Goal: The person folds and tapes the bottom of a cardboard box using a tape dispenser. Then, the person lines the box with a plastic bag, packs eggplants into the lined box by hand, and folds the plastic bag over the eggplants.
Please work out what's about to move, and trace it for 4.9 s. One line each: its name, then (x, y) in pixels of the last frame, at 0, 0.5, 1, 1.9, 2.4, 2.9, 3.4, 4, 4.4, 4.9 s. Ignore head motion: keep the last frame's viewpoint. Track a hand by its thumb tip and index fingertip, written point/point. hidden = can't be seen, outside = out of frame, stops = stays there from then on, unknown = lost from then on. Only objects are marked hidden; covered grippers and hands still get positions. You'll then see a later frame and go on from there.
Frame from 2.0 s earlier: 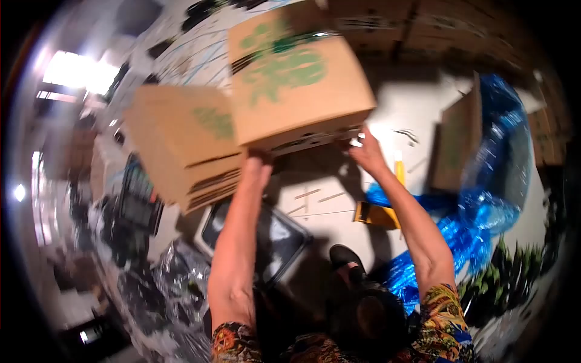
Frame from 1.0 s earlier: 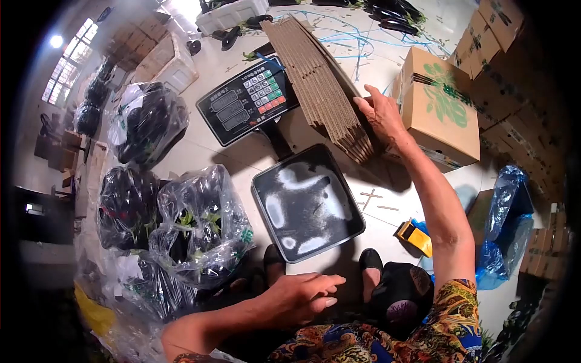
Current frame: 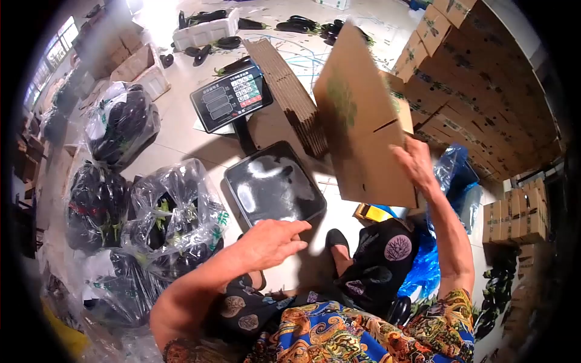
foldable cardboard box: (363, 123) (310, 163) (280, 201) (311, 222) (308, 212) (303, 211) (298, 209) (298, 197) (292, 213) (293, 208)
left hand: (304, 246)/(308, 227) (268, 211)/(274, 203) (223, 146)/(197, 137) (250, 227)/(222, 232) (265, 226)/(232, 227) (274, 218)/(258, 224) (270, 213)/(268, 217) (246, 179)/(232, 156) (219, 172)/(221, 162) (255, 168)/(256, 165)
right hand: (394, 148)/(392, 144) (408, 247)/(405, 232) (330, 233)/(321, 223) (297, 167)/(304, 165) (283, 159)/(297, 156) (327, 163)/(329, 154) (296, 211)/(286, 187) (300, 208)/(286, 194) (322, 221)/(335, 192) (315, 229)/(315, 192)

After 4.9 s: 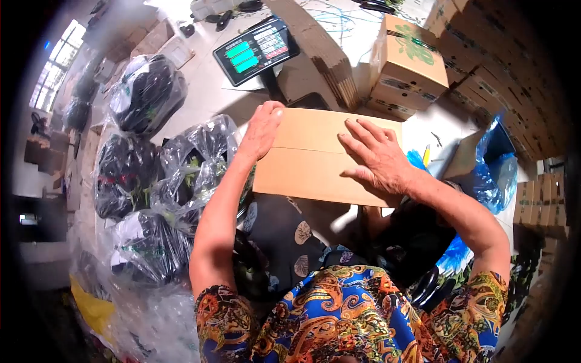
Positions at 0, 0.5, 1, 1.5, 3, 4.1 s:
yellow tape dispenser: hidden (428, 168) (405, 172) (400, 177) (450, 107) (343, 130)
left hand: (282, 112)/(283, 109) (271, 112)/(271, 109) (273, 109)/(272, 110) (273, 109)/(272, 109) (275, 110)/(276, 107) (293, 123)/(308, 126)
right hand: (346, 175)/(346, 135) (372, 154)/(368, 107) (413, 184)/(418, 172) (403, 182)/(403, 182) (455, 128)/(445, 95) (356, 159)/(348, 117)

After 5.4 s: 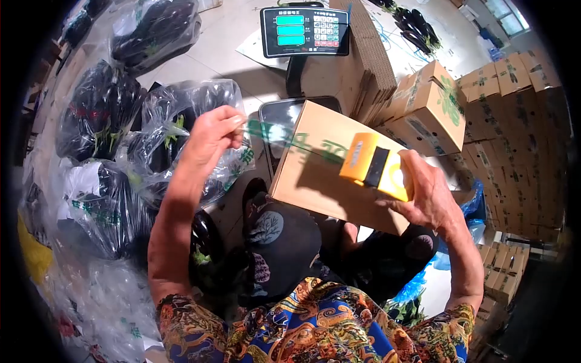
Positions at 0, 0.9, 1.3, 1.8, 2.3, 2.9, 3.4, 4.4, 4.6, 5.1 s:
foldable cardboard box: (334, 168) (328, 169) (316, 166) (317, 162) (352, 170) (376, 176) (379, 178) (381, 178) (381, 178) (367, 169)
yellow tape dispenser: (375, 168) (345, 157) (348, 157) (344, 154) (412, 178) (430, 201) (411, 213) (379, 219) (385, 221) (396, 222)
left hand: (238, 118)/(245, 121) (275, 157)/(274, 155) (289, 106)/(297, 100) (300, 95)/(301, 91) (324, 116)/(315, 94) (326, 112)/(313, 95) (328, 112)/(315, 96) (335, 112)/(322, 95) (338, 112)/(323, 95) (333, 107)/(318, 93)
right hand: (383, 201)/(399, 163) (367, 183)/(373, 148) (370, 183)/(371, 145) (367, 180)/(372, 147) (422, 199)/(427, 171) (423, 218)/(432, 198) (402, 225)/(411, 209) (372, 224)/(376, 219) (371, 213)/(379, 204) (391, 161)/(384, 154)

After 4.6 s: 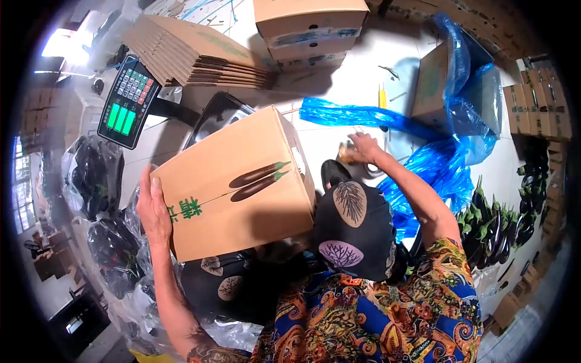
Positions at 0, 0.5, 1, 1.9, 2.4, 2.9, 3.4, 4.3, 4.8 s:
foldable cardboard box: (234, 185) (229, 178) (216, 202) (218, 211) (237, 201) (249, 200) (239, 199) (213, 254) (213, 254)
blue plastic bag: (359, 116) (359, 116) (359, 116) (359, 116) (359, 116) (359, 116) (359, 116) (316, 78) (158, 298)
left hand: (153, 178)/(148, 166) (149, 178)/(145, 168) (124, 211)/(136, 198) (176, 202)/(172, 184) (176, 206)/(187, 198) (190, 202)/(207, 197) (190, 209)/(194, 202) (174, 220)/(157, 185) (257, 290)/(245, 277)
right hand: (344, 157)/(349, 138) (283, 114)/(284, 105) (277, 111)/(264, 106) (206, 241)/(179, 220) (281, 117)/(298, 114) (289, 145)/(287, 127) (349, 122)/(356, 109) (353, 83)/(327, 74) outside

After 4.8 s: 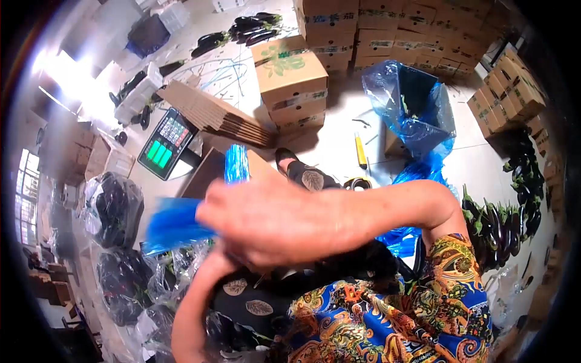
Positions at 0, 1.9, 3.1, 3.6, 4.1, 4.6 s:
blue plastic bag: (195, 213) (258, 217) stops
left hand: (264, 242)/(256, 235) outside (232, 329)/(245, 327) (241, 317)/(252, 315) (247, 309)/(258, 306) (253, 304)/(263, 301)
right hand: (231, 238)/(220, 220) (199, 344)/(202, 338) (196, 333)/(200, 332) (198, 330)/(200, 328) (197, 333)/(201, 332) (195, 335)/(200, 334)

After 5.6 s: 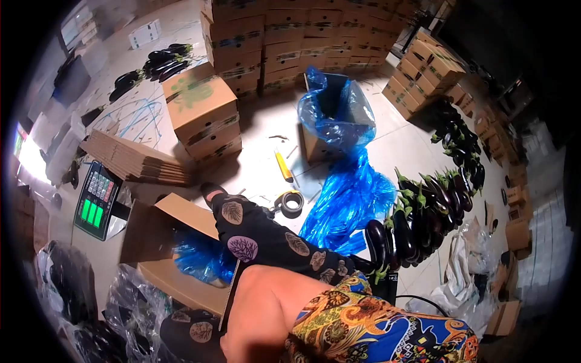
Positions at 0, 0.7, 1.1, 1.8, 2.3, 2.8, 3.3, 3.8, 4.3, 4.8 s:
blue plastic bag: (203, 259) (203, 259) (203, 259) (203, 259) (203, 259) (201, 254) (179, 262) (188, 260) (195, 259) (212, 269)
left hand: (233, 343)/(239, 334) (253, 356)/(252, 344) (252, 352)/(252, 339) (258, 357)/(258, 344) (182, 313)/(182, 302) (221, 247)/(213, 247) (220, 248)/(217, 244) (204, 239)/(205, 242) (203, 241)/(202, 240) (286, 273)/(284, 251)
right hand: outside (152, 304)/(152, 293) (159, 300)/(158, 289) (165, 297)/(164, 290) (172, 235)/(180, 242) (191, 225)/(185, 206) (188, 220)/(197, 215) (194, 222)/(207, 223) (197, 226)/(209, 225) (209, 236)/(211, 228)

